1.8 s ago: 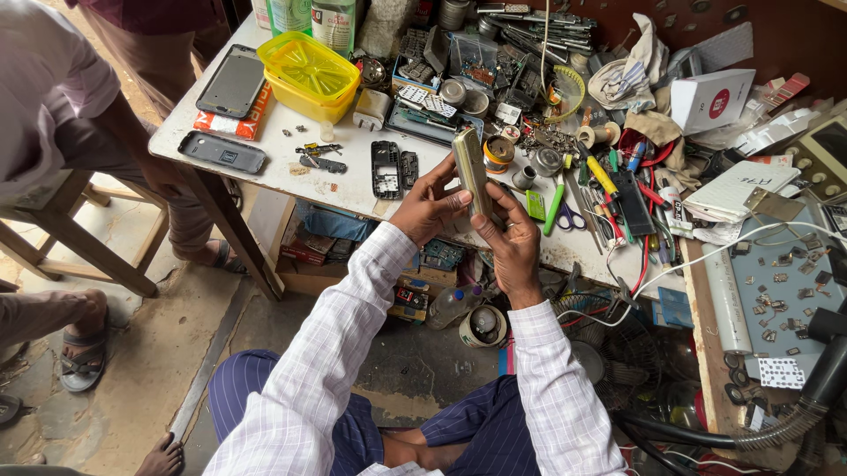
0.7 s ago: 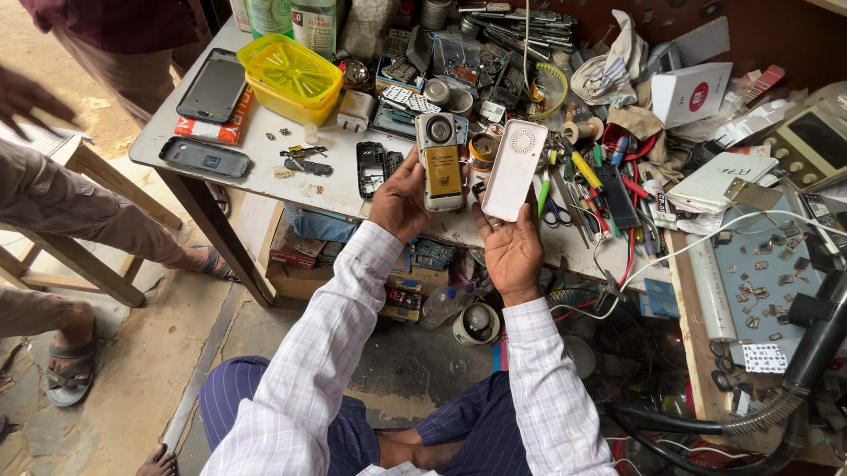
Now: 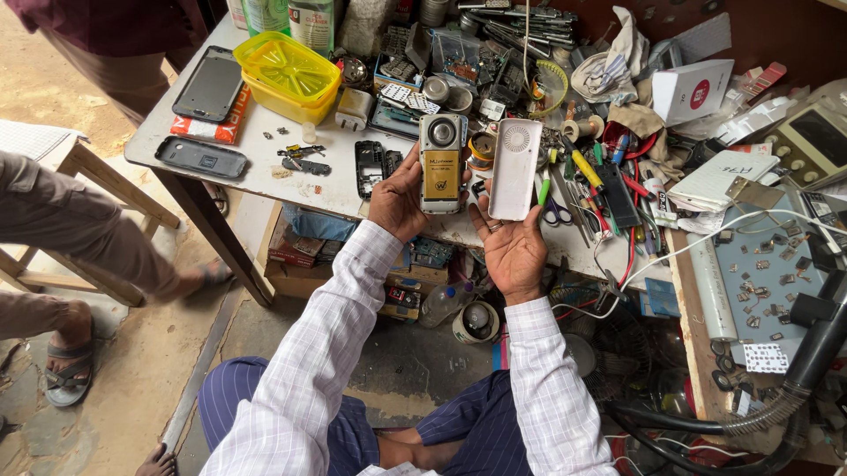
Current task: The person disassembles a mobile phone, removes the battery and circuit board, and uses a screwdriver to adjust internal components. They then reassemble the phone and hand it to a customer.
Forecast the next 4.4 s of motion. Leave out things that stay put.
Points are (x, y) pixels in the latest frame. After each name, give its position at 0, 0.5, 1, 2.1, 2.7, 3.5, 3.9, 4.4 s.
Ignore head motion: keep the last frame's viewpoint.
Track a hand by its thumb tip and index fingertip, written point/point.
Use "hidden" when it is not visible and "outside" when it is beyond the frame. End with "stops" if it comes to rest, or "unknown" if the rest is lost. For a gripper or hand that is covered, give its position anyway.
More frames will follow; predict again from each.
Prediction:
left hand: (415, 161)/(432, 131) (413, 158)/(432, 130) (411, 159)/(431, 130) (422, 156)/(439, 128) (423, 156)/(442, 129) (415, 163)/(435, 138) (416, 158)/(442, 134) (446, 190)/(443, 144)

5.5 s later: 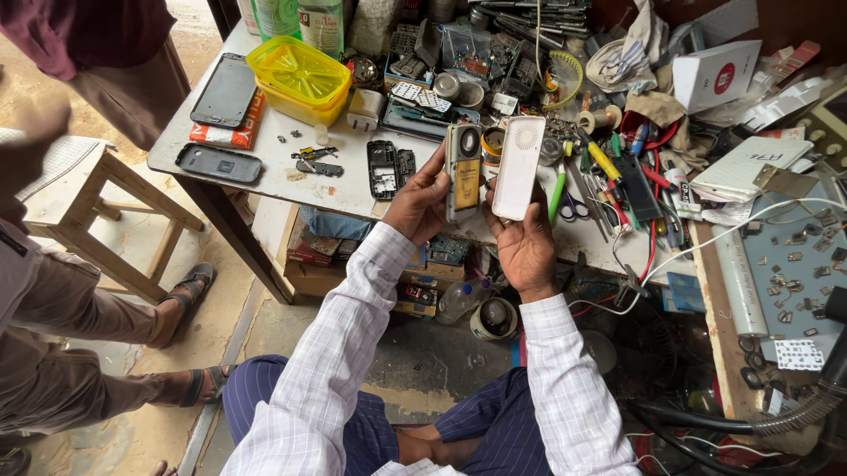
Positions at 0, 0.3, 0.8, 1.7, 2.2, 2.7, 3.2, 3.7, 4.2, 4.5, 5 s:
silver keypad mobile phone: (463, 171) (469, 173) (478, 168) (467, 174) (477, 173) (477, 176) (485, 164) stops
phone back cover with white inside: (517, 168) (502, 167) (485, 168) (474, 172) hidden hidden hidden hidden hidden hidden hidden
left hand: (447, 175)/(453, 137) (459, 188)/(452, 134) (474, 195)/(463, 133) (469, 194)/(443, 124) (476, 186)/(433, 124) (478, 185)/(424, 119) (478, 174)/(450, 115) (468, 171)/(459, 126) (468, 170)/(454, 122) stops
right hand: (536, 207)/(519, 174) (502, 215)/(512, 177) (481, 218)/(494, 180) (476, 219)/(482, 183) (485, 207)/(492, 178) (493, 207)/(491, 182) (496, 194)/(493, 169) stops

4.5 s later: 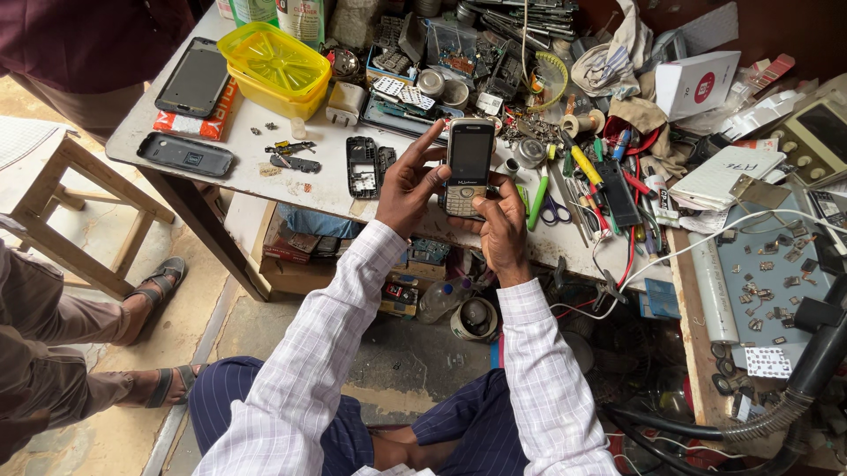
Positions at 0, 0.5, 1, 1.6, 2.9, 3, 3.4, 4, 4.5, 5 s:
left hand: (451, 170)/(437, 120) (451, 171)/(434, 120) (450, 171)/(434, 121) (451, 173)/(435, 121) (450, 172)/(436, 122) (450, 172)/(436, 122) (450, 172)/(437, 123) (450, 171)/(435, 122) (434, 165)/(425, 159) (437, 156)/(426, 116)
right hand: (478, 198)/(476, 172) (479, 198)/(478, 174) (480, 198)/(478, 175) (479, 199)/(479, 176) (480, 199)/(480, 175) (480, 198)/(480, 175) (480, 198)/(479, 175) (478, 199)/(478, 175) (473, 202)/(471, 177) (462, 207)/(467, 168)

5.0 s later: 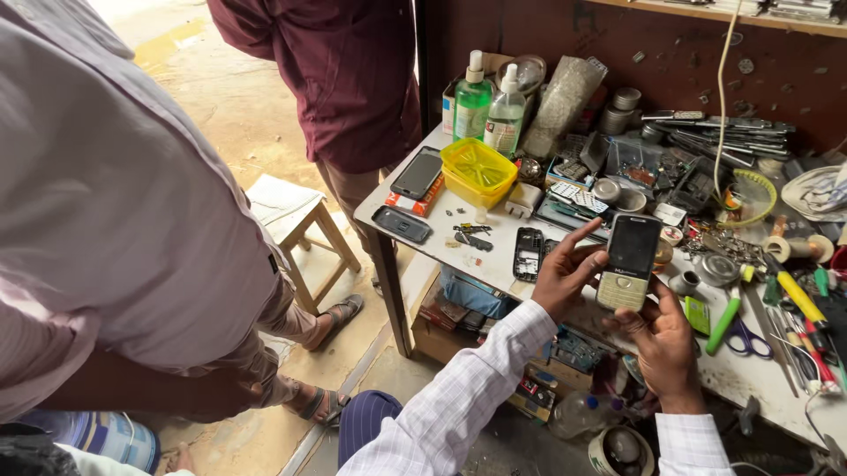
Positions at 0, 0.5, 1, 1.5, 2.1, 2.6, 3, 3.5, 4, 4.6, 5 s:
silver keypad mobile phone: (629, 262) (625, 261) (643, 253) (605, 286) (309, 105) stops
left hand: (603, 256)/(596, 218) (604, 260)/(617, 244) (603, 282)/(597, 251) (594, 255)/(597, 260) (612, 262)/(631, 250) (621, 272)/(639, 271) (625, 276)/(636, 271) stops
right hand: (623, 311)/(635, 273) (622, 309)/(637, 271) (622, 308)/(638, 275) (610, 294)/(634, 261) (616, 279)/(615, 280) (623, 286)/(618, 284) stops

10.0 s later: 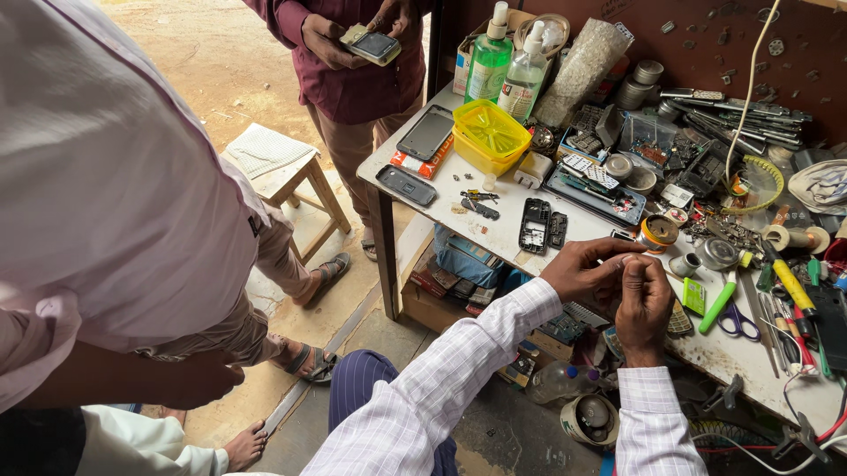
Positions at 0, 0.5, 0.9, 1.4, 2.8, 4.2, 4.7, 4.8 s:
left hand: (627, 260)/(641, 247) (625, 261)/(637, 248) (625, 260)/(638, 249) (625, 261)/(638, 249) (623, 260)/(637, 249) (488, 122)/(478, 116) (403, 77)/(387, 96) (400, 79)/(382, 98)

